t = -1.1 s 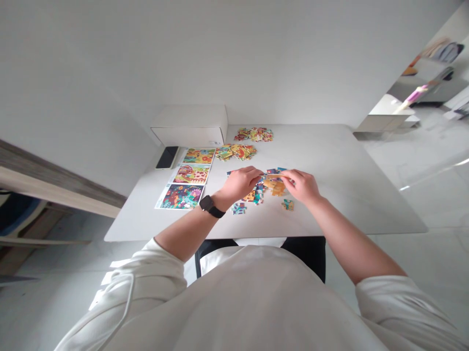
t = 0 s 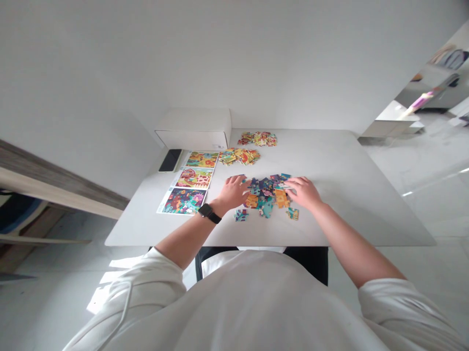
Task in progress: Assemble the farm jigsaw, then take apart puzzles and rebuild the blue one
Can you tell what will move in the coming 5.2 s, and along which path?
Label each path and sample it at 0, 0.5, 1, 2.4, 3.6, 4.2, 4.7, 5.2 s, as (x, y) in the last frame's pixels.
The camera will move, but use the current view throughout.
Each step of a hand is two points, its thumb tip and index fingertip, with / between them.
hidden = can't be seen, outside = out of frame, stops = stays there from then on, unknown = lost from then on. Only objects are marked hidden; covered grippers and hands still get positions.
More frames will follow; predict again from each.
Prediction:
left hand: (248, 190)/(252, 183) (257, 213)/(257, 198) (254, 207)/(258, 203) (263, 193)/(261, 188) (258, 204)/(262, 193) (252, 195)/(253, 182) (260, 199)/(262, 188) (260, 199)/(261, 187)
right hand: (288, 188)/(284, 184) (283, 206)/(280, 200) (274, 208)/(274, 205) (280, 185)/(273, 178) (277, 195)/(274, 192) (296, 189)/(296, 180) (285, 195)/(280, 187) (279, 179)/(275, 176)

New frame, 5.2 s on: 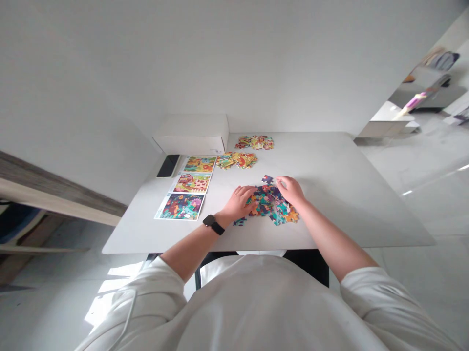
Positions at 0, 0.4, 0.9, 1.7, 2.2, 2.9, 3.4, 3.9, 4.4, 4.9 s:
pile of blue puzzle pieces: (268, 201) (267, 205) (276, 203) (272, 202) (273, 204) (272, 204) (272, 206) (274, 204) (273, 201) (282, 173)
left hand: (257, 203)/(258, 190) (257, 227)/(255, 197) (272, 199)/(271, 184) (262, 215)/(265, 196) (262, 208)/(265, 194) (259, 206)/(261, 198) (268, 189)/(266, 179) (267, 221)/(267, 193) (271, 215)/(274, 191) (281, 183)/(282, 166)
right hand: (276, 182)/(272, 179) (260, 191)/(255, 188) (282, 222)/(284, 200) (276, 198)/(274, 188) (271, 193)/(268, 186) (274, 192)/(268, 189) (283, 228)/(279, 210) (279, 203)/(276, 188) (274, 227)/(274, 199) (286, 188)/(283, 171)

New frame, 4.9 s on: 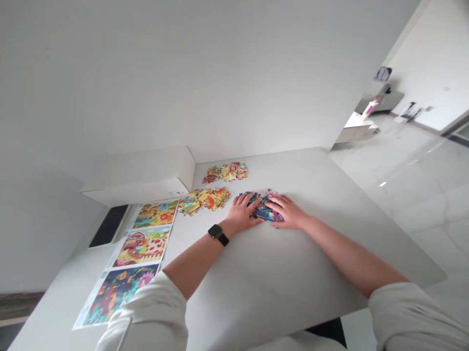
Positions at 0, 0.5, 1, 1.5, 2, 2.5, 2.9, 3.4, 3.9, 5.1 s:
pile of blue puzzle pieces: (262, 207) (260, 195) stops
left hand: (263, 221)/(261, 199) (260, 203)/(257, 188) (257, 197)/(253, 184) (254, 192)/(250, 183) (241, 199)/(245, 193) (218, 234)/(222, 247) (226, 226)/(227, 237) (197, 222)/(200, 234) (208, 223)/(211, 233) (218, 224)/(220, 230)
right hand: (270, 225)/(264, 204) (268, 209)/(260, 191) (261, 202)/(258, 188) (264, 196)/(257, 184) (269, 205)/(266, 203) (242, 227)/(242, 229) (245, 227)/(244, 229) (250, 222)/(247, 224) (256, 220)/(251, 215) (239, 221)/(243, 214)

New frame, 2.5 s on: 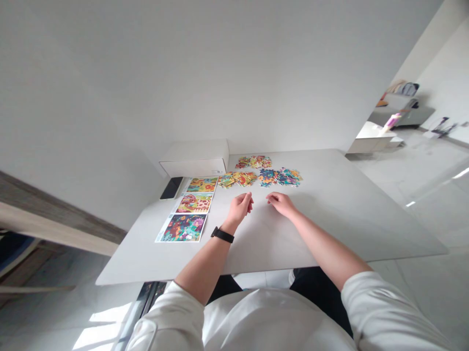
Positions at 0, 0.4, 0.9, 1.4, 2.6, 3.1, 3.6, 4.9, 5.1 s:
teal and dark red puzzle piece: hidden hidden hidden hidden (263, 192) (258, 192) (259, 195) (260, 226) (260, 224)
left hand: (252, 191)/(252, 204) (256, 191)/(254, 202) (237, 184)/(237, 195) (244, 187)/(244, 196) (250, 190)/(250, 197) (257, 194)/(253, 196) (254, 191)/(254, 199) (258, 225)/(258, 210) (260, 220)/(258, 209)
right hand: (267, 197)/(266, 200) (269, 197)/(267, 201) (273, 194)/(269, 197) (277, 194)/(272, 192) (263, 197)/(266, 192) (261, 195)/(261, 190) (261, 192)/(263, 193) (258, 216)/(264, 217) (257, 211)/(265, 214)

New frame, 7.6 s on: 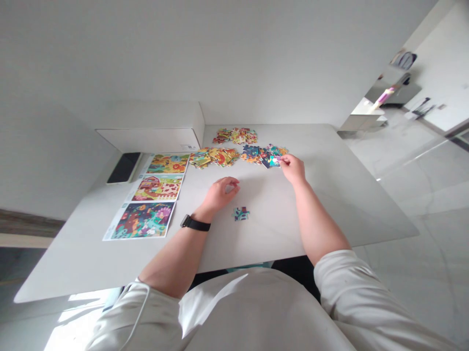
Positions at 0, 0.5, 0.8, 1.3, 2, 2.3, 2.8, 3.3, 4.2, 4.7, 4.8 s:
green and pink puzzle piece: (277, 161) (266, 186) (266, 188) (258, 213) (266, 217) stops
dark blue puzzle piece: hidden hidden hidden hidden hidden (268, 162) (258, 165) (238, 176) (234, 174) (238, 173) (237, 174)
left hand: (237, 187)/(238, 185) (247, 211)/(247, 184) (241, 210)/(242, 193) (239, 211)/(239, 205) (241, 196)/(239, 196) (232, 181)/(231, 185) (236, 179)/(234, 175) (239, 181)/(233, 179) (232, 175)/(228, 177) (233, 175)/(230, 178) (234, 175)/(232, 178)
right hand: (280, 162)/(278, 160) (265, 189)/(265, 187) (264, 191)/(265, 187) (257, 216)/(254, 210) (275, 179)/(273, 177) (266, 167)/(270, 157) (261, 171)/(256, 157) (243, 183)/(235, 169) (245, 180)/(237, 171) (245, 178)/(241, 164) (244, 179)/(239, 166)

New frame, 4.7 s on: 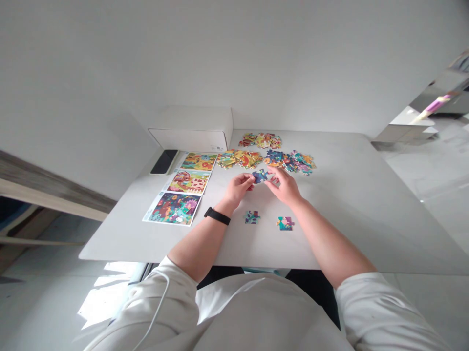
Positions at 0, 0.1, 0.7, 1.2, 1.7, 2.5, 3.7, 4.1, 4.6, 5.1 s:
light teal puzzle piece: hidden hidden hidden hidden hidden hidden hidden (308, 169) (314, 170) (316, 175)
left hand: (257, 177)/(253, 180) (257, 177)/(254, 180) (260, 181)/(256, 182) (257, 176)/(252, 179) (256, 175)/(253, 178) (256, 181)/(255, 177) (257, 187)/(259, 182) stops
right hand: (267, 181)/(265, 167) (266, 182)/(263, 169) (266, 181)/(265, 170) (267, 182)/(264, 175) (266, 185)/(261, 175) (270, 182)/(264, 178) (273, 180)/(264, 176) (311, 172)/(308, 164) (318, 173)/(316, 167) (319, 178)/(322, 171)

